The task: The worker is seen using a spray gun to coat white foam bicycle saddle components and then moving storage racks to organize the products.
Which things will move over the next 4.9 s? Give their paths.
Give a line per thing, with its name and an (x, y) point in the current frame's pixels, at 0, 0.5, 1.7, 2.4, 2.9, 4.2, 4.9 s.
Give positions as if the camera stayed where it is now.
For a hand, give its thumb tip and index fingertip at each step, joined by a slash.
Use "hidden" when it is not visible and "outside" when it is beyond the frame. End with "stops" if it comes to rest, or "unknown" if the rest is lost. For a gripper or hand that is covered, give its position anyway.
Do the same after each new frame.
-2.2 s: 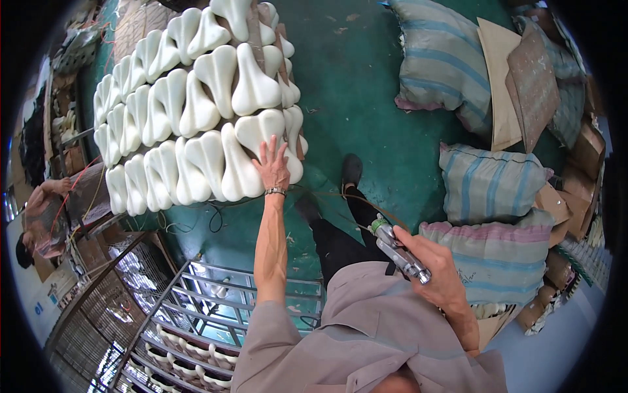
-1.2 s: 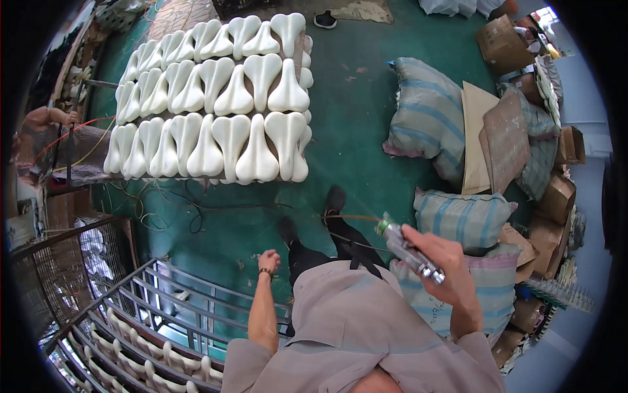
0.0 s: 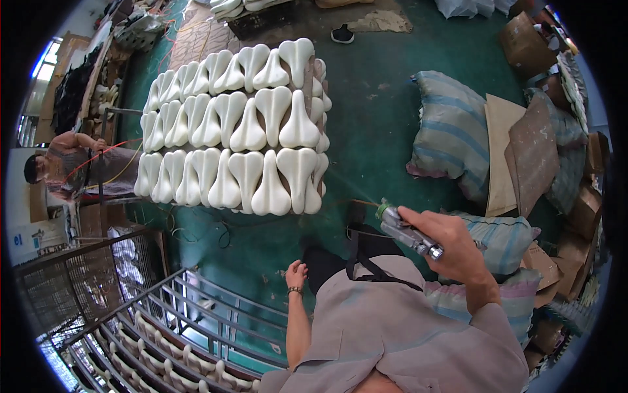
metal spray gun: (406, 232) (424, 226) (431, 299) (493, 286) (522, 287) hidden hidden
board of white foam saddles: (228, 126) (228, 126) (228, 126) (228, 126) (228, 126) (228, 126) (224, 155)
yellow spray gun hoses: (358, 203) (404, 191) (416, 278) (457, 285) (469, 280) (388, 244) hidden
left hand: (301, 265)/(299, 261) (305, 281)/(304, 278) (324, 282)/(321, 277) (357, 331)/(357, 328) (363, 310)/(359, 305) (335, 321)/(334, 318) (339, 244)/(340, 241)
right hand: (424, 237)/(405, 203) (436, 234)/(425, 195) (441, 300)/(429, 283) (491, 281)/(488, 287) (519, 285)/(519, 286) (383, 222)/(380, 219) (310, 98)/(312, 97)

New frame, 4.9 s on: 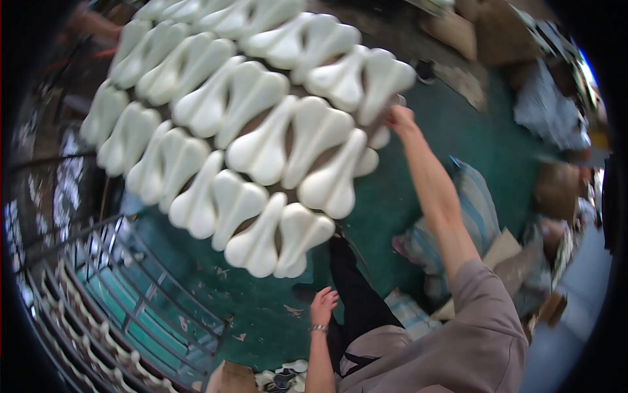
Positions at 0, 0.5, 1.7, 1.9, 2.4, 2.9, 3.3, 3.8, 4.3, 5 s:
board of white foam saddles: (235, 103) (227, 105) (160, 212) (156, 230) (168, 257) (177, 250) (183, 260) (181, 276) (172, 278) (167, 279)
left hand: (329, 294)/(329, 288) (316, 246)/(311, 240) (266, 373)/(262, 368) (274, 390)/(268, 384) (276, 391)/(270, 386) (289, 380)/(283, 375) (309, 376)/(301, 372) (319, 370)/(312, 367) (295, 366)/(290, 361) (242, 361)/(238, 358)
right hand: (388, 107)/(388, 107) (393, 99)/(383, 103) (397, 213)/(375, 204) (396, 226)/(373, 223) (379, 261)/(361, 251) (384, 255)/(371, 243) (382, 252)/(367, 242) (347, 238)/(332, 229) (284, 241)/(278, 238) (180, 213)/(180, 213)

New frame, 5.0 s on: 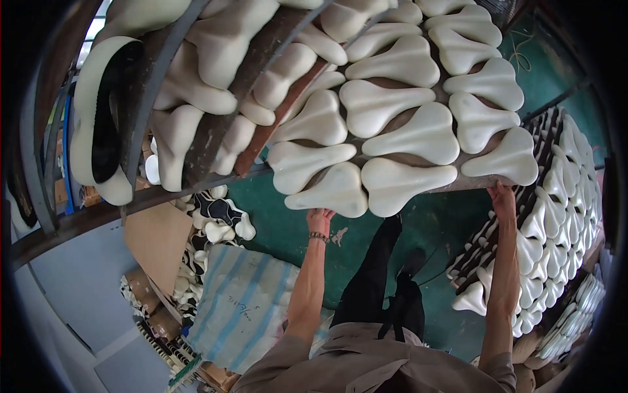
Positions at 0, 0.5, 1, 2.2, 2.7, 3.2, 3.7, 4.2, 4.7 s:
board of white foam saddles: (397, 103) (404, 100) (396, 94) (295, 94) (304, 73) stops
yellow spray gun hoses: hidden hidden hidden hidden hidden hidden hidden (370, 314) (317, 353)
left hand: (322, 198)/(322, 192) (300, 183)/(302, 171) (292, 243)/(298, 235) (208, 139)/(218, 133) (263, 243)/(264, 245) (253, 239)/(256, 237) (250, 230)/(253, 227) (263, 215)/(266, 211) (362, 265)/(367, 252)
right hand: (501, 176)/(498, 172) (487, 159)/(486, 153) (449, 159)/(450, 151) (383, 140)/(382, 134) (313, 167)/(316, 167) (319, 139)/(318, 133) (303, 211)/(304, 196) (334, 321)/(334, 319) (283, 335)/(286, 331)

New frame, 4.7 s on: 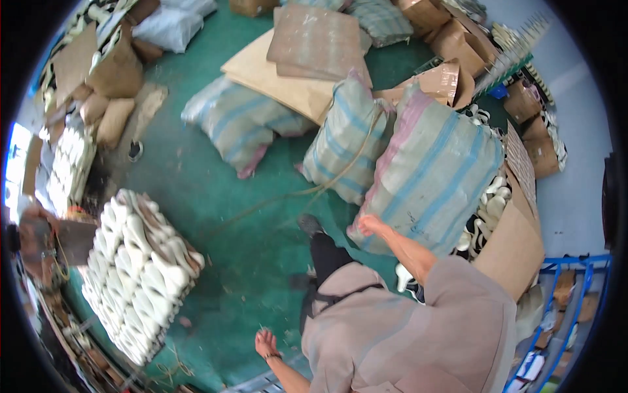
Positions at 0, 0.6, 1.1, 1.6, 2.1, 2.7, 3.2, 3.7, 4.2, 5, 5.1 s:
metal spray gun: hidden (379, 107) (372, 72) (238, 227) outside outside outside outside outside outside outside
yellow spray gun hoses: (319, 187) (326, 168) (316, 167) (304, 219) (250, 341) outside (135, 384) outside stops
left hand: (259, 333)/(259, 332) (287, 281)/(287, 285) (280, 273)/(277, 273) (263, 270)/(272, 251) (233, 383)/(228, 380) outside (162, 378)/(161, 373) outside outside stops
right hand: (360, 219)/(357, 221) (366, 121)/(367, 124) (376, 77)/(373, 79) (294, 192)/(288, 202) (245, 380)/(223, 371) outside unknown

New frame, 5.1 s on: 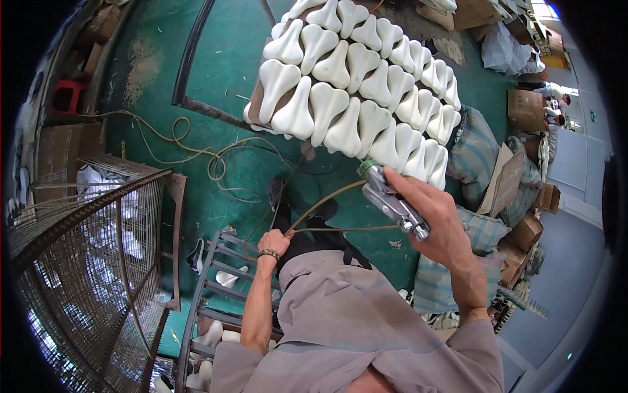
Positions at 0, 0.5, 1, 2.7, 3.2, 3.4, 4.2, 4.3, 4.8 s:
metal spray gun: (394, 201) (411, 223) (421, 229) (466, 246) (459, 260) (462, 255) (473, 250) (473, 257) (490, 237)
yellow spray gun hoses: (316, 206) (327, 207) (337, 218) (392, 246) (387, 248) (392, 251) (406, 251) (408, 250) (433, 249)
left hand: (293, 232)/(279, 238) (297, 233)/(283, 239) (301, 235)/(287, 240) (352, 255)/(336, 260) (345, 259)/(330, 263) (351, 259)/(336, 263) (365, 258)/(350, 263) (366, 258)/(352, 263) (374, 276)/(362, 284)
right hand: (407, 220)/(389, 173) (420, 236)/(407, 198) (429, 244)/(422, 207) (464, 259)/(468, 238) (462, 267)/(464, 247) (464, 262)/(466, 243) (469, 259)/(479, 238) (470, 264)/(478, 244) (488, 244)/(495, 226)

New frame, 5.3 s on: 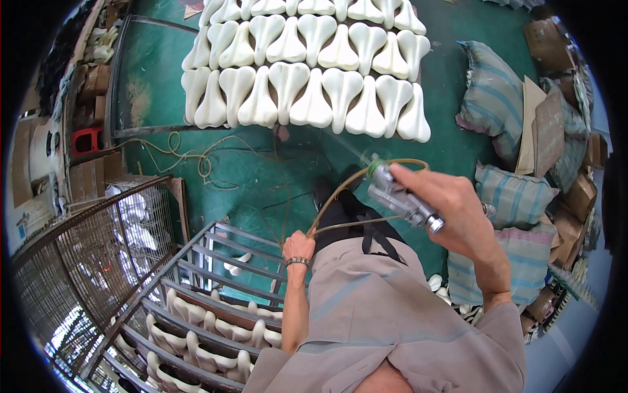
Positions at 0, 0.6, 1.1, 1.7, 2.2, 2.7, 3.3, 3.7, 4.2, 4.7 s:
metal spray gun: (401, 195) (400, 213) (417, 222) (447, 237) (475, 211) (477, 218) (513, 213) (506, 239) (500, 250) (494, 229)
yellow spray gun hoses: (334, 196) (337, 210) (351, 209) (375, 215) (394, 217) (408, 212) (436, 217) (434, 226) (431, 236) (468, 201)
left hand: (313, 229)/(302, 240) (316, 231)/(305, 237) (326, 233)/(316, 237) (340, 234)/(330, 237) (354, 233)/(342, 237) (368, 236)/(356, 242) (388, 240)/(376, 246) (389, 241)/(376, 246) (388, 250)/(372, 249) (395, 130)/(392, 126)
right hand: (420, 206)/(394, 165) (415, 228)/(393, 185) (436, 231)/(411, 194) (456, 244)/(447, 207) (478, 226)/(476, 192) (488, 226)/(479, 197) (513, 220)/(518, 194) (506, 247)/(510, 221) (500, 260)/(507, 234) (492, 239)/(496, 214)

